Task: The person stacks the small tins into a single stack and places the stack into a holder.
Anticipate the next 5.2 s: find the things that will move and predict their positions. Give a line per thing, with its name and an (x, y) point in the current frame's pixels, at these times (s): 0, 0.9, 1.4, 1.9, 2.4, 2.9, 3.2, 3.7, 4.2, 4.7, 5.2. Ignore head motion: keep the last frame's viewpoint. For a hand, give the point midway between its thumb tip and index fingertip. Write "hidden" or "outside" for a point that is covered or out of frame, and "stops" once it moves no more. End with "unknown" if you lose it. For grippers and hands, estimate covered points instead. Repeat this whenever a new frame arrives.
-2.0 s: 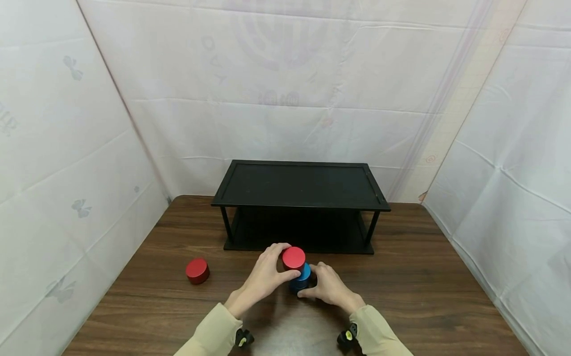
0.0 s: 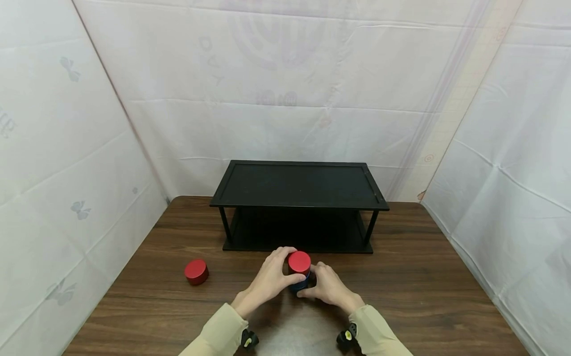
left hand: (294, 265) (294, 263) (290, 263) (274, 257) (254, 252) (235, 252) (224, 252) (213, 254) (203, 256) (193, 260) (190, 264)

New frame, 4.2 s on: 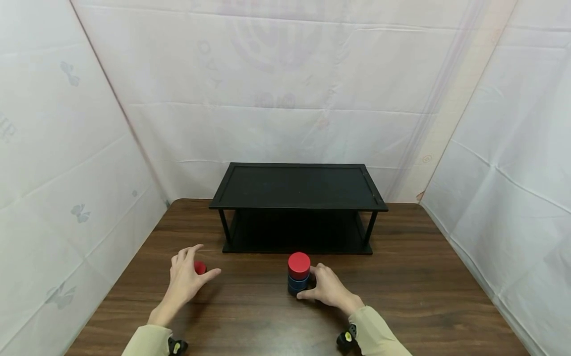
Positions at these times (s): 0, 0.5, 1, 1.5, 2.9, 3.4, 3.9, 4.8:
left hand: (202, 258) (193, 262) (189, 266) (189, 269) (188, 274) (187, 275) (189, 274) (198, 268)

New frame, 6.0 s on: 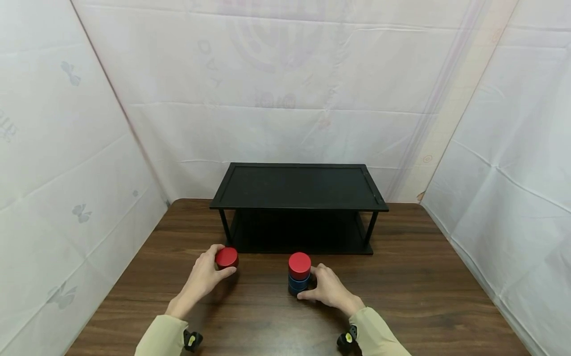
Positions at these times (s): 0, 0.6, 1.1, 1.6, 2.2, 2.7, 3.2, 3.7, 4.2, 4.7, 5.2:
red round tin: (227, 259) (240, 253) (246, 249) (253, 247) (261, 245) (268, 244) (275, 245) (281, 246) (284, 247) stops
left hand: (220, 260) (234, 253) (241, 250) (248, 248) (256, 246) (263, 245) (271, 246) (277, 246) (280, 247) stops

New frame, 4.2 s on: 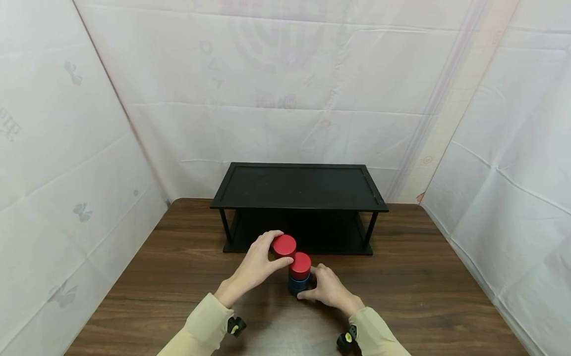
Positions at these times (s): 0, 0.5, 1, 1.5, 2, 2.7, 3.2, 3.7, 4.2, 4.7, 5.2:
red round tin: (285, 247) (286, 247) (287, 248) (289, 248) (291, 249) (294, 250) (297, 251) (298, 253) stops
left hand: (280, 247) (283, 248) (284, 248) (285, 248) (287, 249) (290, 251) (293, 252) (295, 254) stops

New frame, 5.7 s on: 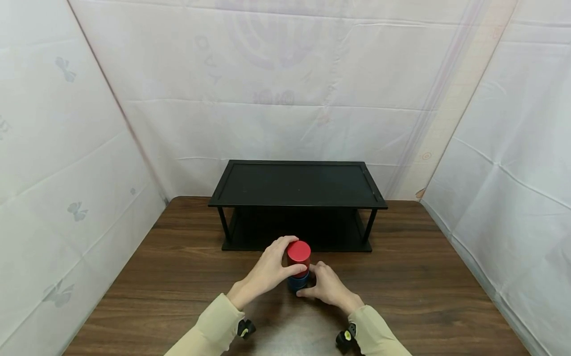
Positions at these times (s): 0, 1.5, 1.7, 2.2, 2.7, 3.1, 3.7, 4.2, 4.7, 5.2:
red round tin: (301, 273) (301, 273) (301, 273) (301, 273) (298, 270) (298, 269) (297, 266) (298, 260) (299, 257) (297, 252)
red round tin: (299, 253) (299, 254) (299, 254) (299, 254) (300, 253) (300, 252) (299, 248) (300, 243) (301, 239) (300, 234)
blue round tin: (299, 281) (299, 281) (299, 281) (299, 281) (299, 280) (299, 279) (299, 276) (298, 270) (299, 266) (299, 262)
left hand: (296, 254) (289, 279) (290, 280) (290, 281) (290, 281) (291, 280) (290, 276) (289, 269) (291, 266) (290, 262)
right hand: (290, 284) (290, 283) (290, 283) (291, 282) (291, 282) (291, 281) (291, 277) (290, 271) (292, 268) (291, 264)

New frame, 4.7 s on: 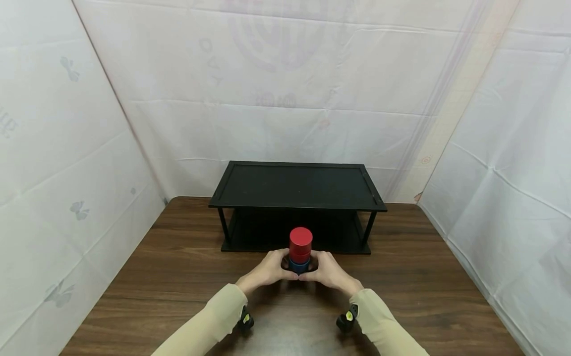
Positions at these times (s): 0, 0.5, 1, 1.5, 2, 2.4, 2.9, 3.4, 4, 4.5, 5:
red round tin: (300, 258) (299, 253) (298, 250) (299, 244) (299, 238) (300, 234) (300, 231) (299, 226) (300, 223) (299, 218) (299, 214)
red round tin: (301, 240) (299, 235) (298, 232) (299, 227) (300, 220) (301, 216) (300, 212) (300, 208) (301, 204) (301, 199) (301, 195)
blue round tin: (299, 267) (299, 263) (297, 259) (298, 254) (298, 249) (299, 244) (299, 241) (298, 237) (299, 234) (299, 228) (299, 226)
left hand: (291, 267) (289, 263) (289, 260) (289, 255) (288, 249) (289, 245) (288, 242) (289, 239) (290, 235) (289, 231) (289, 228)
right hand: (292, 269) (291, 265) (290, 262) (291, 257) (291, 252) (291, 248) (291, 245) (291, 242) (291, 237) (291, 233) (291, 229)

